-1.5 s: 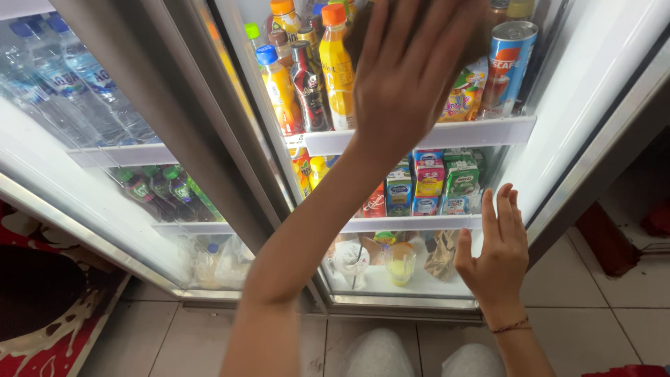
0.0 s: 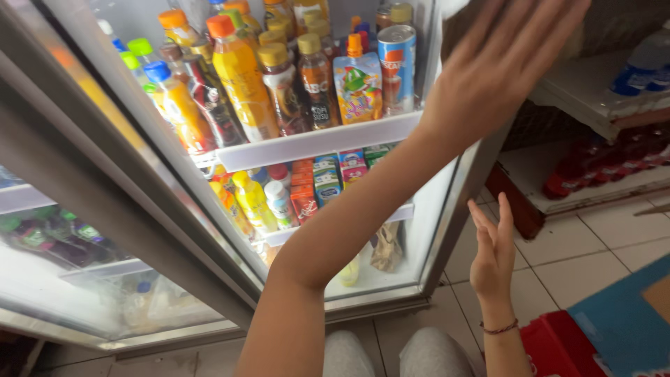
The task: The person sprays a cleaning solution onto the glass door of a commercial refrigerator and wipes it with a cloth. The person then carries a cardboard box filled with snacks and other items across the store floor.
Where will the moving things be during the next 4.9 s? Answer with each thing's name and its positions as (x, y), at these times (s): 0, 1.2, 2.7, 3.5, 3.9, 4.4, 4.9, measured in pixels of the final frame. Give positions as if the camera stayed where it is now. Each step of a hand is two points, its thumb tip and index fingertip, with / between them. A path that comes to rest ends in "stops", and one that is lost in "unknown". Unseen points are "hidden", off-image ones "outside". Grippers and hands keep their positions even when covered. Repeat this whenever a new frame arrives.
olive-brown cloth: (497, 26) (359, 253) (292, 294) (277, 269) (309, 242) (338, 266) (377, 256)
left hand: (519, 53)/(566, 10) (363, 267)/(380, 254) (294, 310)/(310, 295) (295, 270)/(294, 261) (316, 260)/(328, 249) (351, 281)/(363, 265) (383, 269)/(398, 252)
right hand: (486, 223)/(501, 194) (428, 255)/(423, 236) (358, 313)/(351, 306) (356, 307)/(350, 300) (382, 301)/(376, 295) (410, 294)/(402, 285) (415, 295)/(405, 286)

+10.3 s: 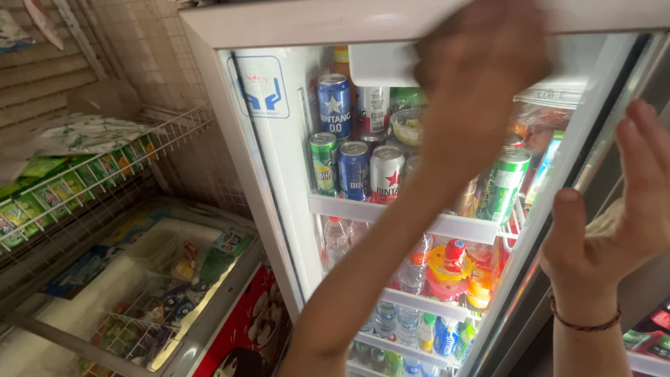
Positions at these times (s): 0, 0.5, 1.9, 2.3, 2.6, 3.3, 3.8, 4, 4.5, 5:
olive-brown cloth: (482, 47) (426, 39) (306, 203) (333, 176) (356, 124) (390, 65) (380, 174) (408, 71) (386, 176) (381, 263)
left hand: (508, 86)/(534, 39) (428, 69)/(469, 19) (315, 221)/(325, 214) (344, 194)/(353, 176) (358, 135)/(370, 117) (392, 108)/(405, 77) (390, 192)/(400, 178) (414, 106)/(431, 75) (395, 193)/(409, 180) (386, 277)/(401, 274)
right hand: (568, 179)/(625, 127) (435, 166)/(472, 121) (345, 188)/(359, 169) (366, 200)/(375, 182) (373, 205)/(381, 185) (389, 216)/(399, 202) (402, 218)/(409, 204) (404, 213)/(414, 201) (417, 229)/(420, 213) (406, 230)/(413, 220)

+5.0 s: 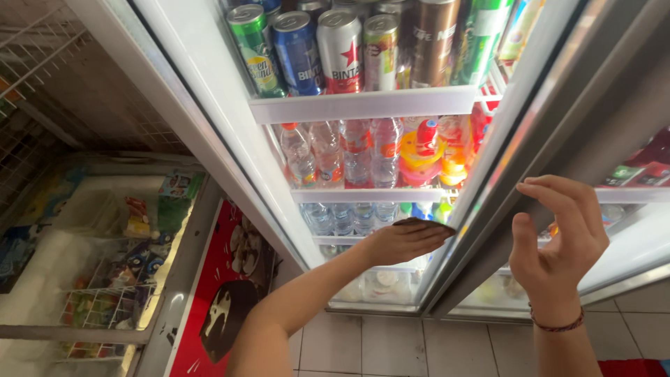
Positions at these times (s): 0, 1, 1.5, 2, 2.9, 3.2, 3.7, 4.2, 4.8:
olive-brown cloth: (424, 228) (292, 125) (285, 188) (285, 203) (275, 111) (317, 239) (310, 118) (349, 198) (365, 221)
left hand: (435, 241)/(454, 234) (302, 160)/(312, 141) (292, 204)/(302, 189) (299, 218)/(299, 198) (290, 134)/(276, 116) (323, 248)/(333, 240) (317, 131)/(317, 117) (350, 208)/(361, 197) (367, 234)/(377, 226)
right hand: (519, 203)/(524, 188) (364, 228)/(362, 214) (358, 224)/(356, 211) (356, 213)/(356, 205) (346, 199)/(358, 179) (352, 197)/(359, 184) (360, 192)/(363, 182) (395, 209)/(414, 192) (419, 222)/(423, 204)

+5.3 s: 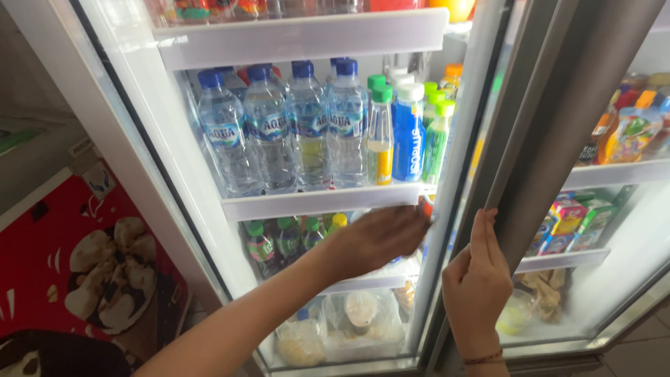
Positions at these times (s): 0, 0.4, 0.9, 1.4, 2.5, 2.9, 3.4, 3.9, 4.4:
olive-brown cloth: (398, 225) (430, 38) (426, 290) (453, 213) (329, 275) (314, 250) (266, 246) (266, 295) (269, 256)
left hand: (418, 239)/(435, 218) (419, 70)/(452, 20) (424, 316)/(441, 305) (450, 238)/(469, 213) (328, 284)/(347, 277) (315, 264)/(325, 251) (263, 256)/(279, 249) (271, 305)/(283, 295) (273, 270)/(284, 257)
right hand: (473, 245)/(484, 209) (478, 250)/(488, 208) (522, 284)/(532, 247) (503, 305)/(505, 283) (373, 292)/(368, 277) (352, 310)/(347, 296) (303, 308)/(300, 297) (306, 313)/(303, 301) (330, 326)/(327, 315)

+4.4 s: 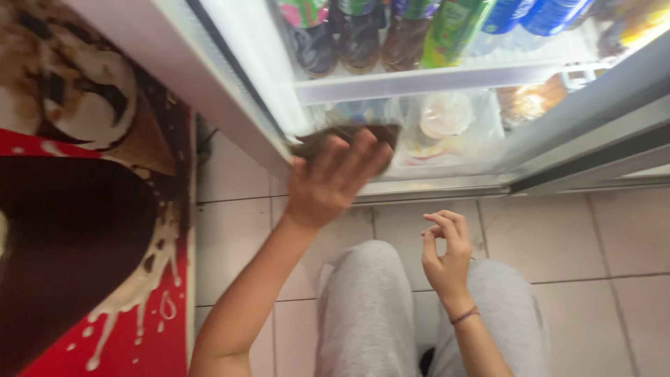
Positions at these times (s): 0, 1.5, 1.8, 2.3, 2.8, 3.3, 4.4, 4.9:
olive-brown cloth: (348, 147) (630, 139) (585, 199) (524, 259) outside hidden hidden hidden
left hand: (354, 167)/(377, 150) (574, 174)/(626, 149) (556, 207)/(595, 186) (504, 271)/(522, 255) outside unknown
right hand: (430, 231)/(427, 218) (477, 245)/(476, 231) (495, 257)/(496, 242) (607, 326)/(602, 307) outside unknown

